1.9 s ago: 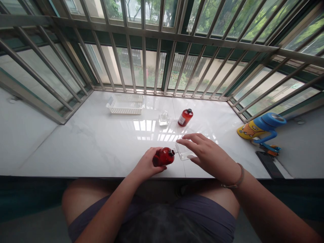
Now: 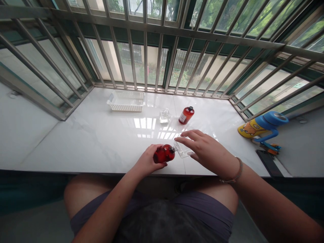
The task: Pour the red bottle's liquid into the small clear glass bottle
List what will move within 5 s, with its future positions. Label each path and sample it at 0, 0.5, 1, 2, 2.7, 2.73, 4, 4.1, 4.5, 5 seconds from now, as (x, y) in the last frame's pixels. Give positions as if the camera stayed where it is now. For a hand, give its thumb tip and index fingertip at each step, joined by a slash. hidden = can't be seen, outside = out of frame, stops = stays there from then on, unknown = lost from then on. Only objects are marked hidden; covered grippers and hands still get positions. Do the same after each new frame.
square clear glass bottle: (184, 148) (184, 147) (187, 149) (190, 144) (189, 141) stops
right hand: (193, 149)/(176, 140) (193, 151)/(176, 139) (192, 154)/(181, 139) (198, 146)/(182, 136) (196, 142)/(180, 134) (196, 142)/(180, 134) (197, 140)/(179, 134) (197, 140)/(178, 134) (195, 139)/(178, 134) (194, 139)/(177, 135)

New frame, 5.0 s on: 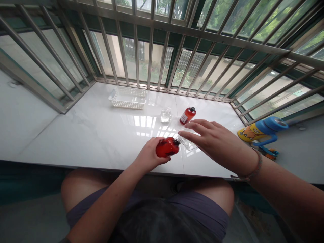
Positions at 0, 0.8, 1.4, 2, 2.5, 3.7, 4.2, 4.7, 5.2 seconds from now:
red bottle with black neck: (168, 147) (168, 147) (168, 146) (169, 146) (168, 146) (169, 148) (169, 148) (165, 144) (145, 133)
left hand: (170, 159)/(167, 141) (171, 159)/(167, 141) (172, 158)/(168, 140) (172, 158)/(168, 140) (171, 158)/(168, 140) (172, 160)/(169, 141) (172, 160)/(169, 141) (170, 157)/(165, 138) (152, 143)/(145, 128)
right hand: (197, 139)/(180, 134) (199, 142)/(185, 132) (201, 139)/(184, 133) (200, 139)/(183, 134) (199, 138)/(182, 135) (197, 139)/(179, 137) (197, 138)/(179, 136) (193, 140)/(183, 128) (185, 146)/(194, 132)

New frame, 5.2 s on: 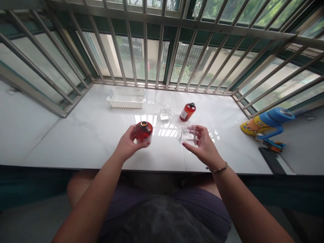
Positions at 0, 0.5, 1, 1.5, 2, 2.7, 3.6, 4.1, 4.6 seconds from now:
red bottle with black neck: (143, 132) (140, 131) (149, 135) (163, 140) stops
square clear glass bottle: (189, 136) (191, 142) (196, 141) (190, 134) (188, 130) (185, 125) (183, 123) stops
left hand: (150, 142)/(143, 127) (146, 140)/(139, 126) (155, 144)/(148, 130) (169, 151)/(164, 134) stops
right hand: (184, 143)/(193, 129) (189, 147)/(197, 136) (201, 143)/(198, 136) (200, 130)/(192, 126) (190, 127)/(185, 119) (185, 127)/(182, 116) (183, 127)/(180, 114) (181, 128)/(178, 114) (180, 128)/(177, 114)

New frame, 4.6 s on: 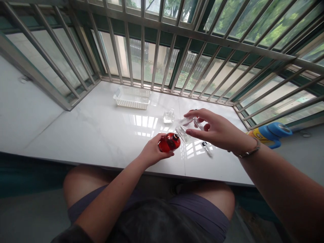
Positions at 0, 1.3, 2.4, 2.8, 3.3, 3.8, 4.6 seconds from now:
square clear glass bottle: (188, 128) (185, 127) (183, 126) stops
right hand: (188, 132)/(185, 119) (183, 131)/(180, 118) (182, 132)/(179, 118) (182, 133)/(179, 118) (181, 133)/(178, 118) (180, 133)/(177, 118) (178, 134)/(175, 118)

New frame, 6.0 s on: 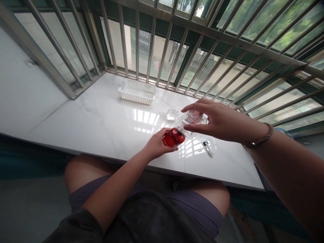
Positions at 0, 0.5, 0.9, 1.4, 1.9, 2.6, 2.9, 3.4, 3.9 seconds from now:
red bottle with black neck: (174, 138) (173, 138) (174, 138) (174, 137) (173, 138) (172, 137) (171, 136) (167, 126) (166, 120)
square clear glass bottle: (192, 121) (192, 121) (192, 120) (192, 120) (191, 120) (191, 125) (194, 131) (199, 142) (196, 142)
left hand: (178, 150)/(174, 132) (178, 150)/(174, 132) (178, 150)/(174, 132) (178, 149)/(174, 132) (178, 150)/(174, 133) (177, 150)/(172, 132) (176, 149)/(171, 131) (172, 137)/(166, 123) (171, 129)/(165, 117)
right hand: (186, 128)/(182, 113) (185, 129)/(181, 113) (184, 129)/(180, 113) (184, 129)/(180, 113) (183, 130)/(179, 114) (192, 127)/(188, 114) (199, 130)/(196, 122) (206, 144)/(200, 138) (194, 146)/(201, 140)

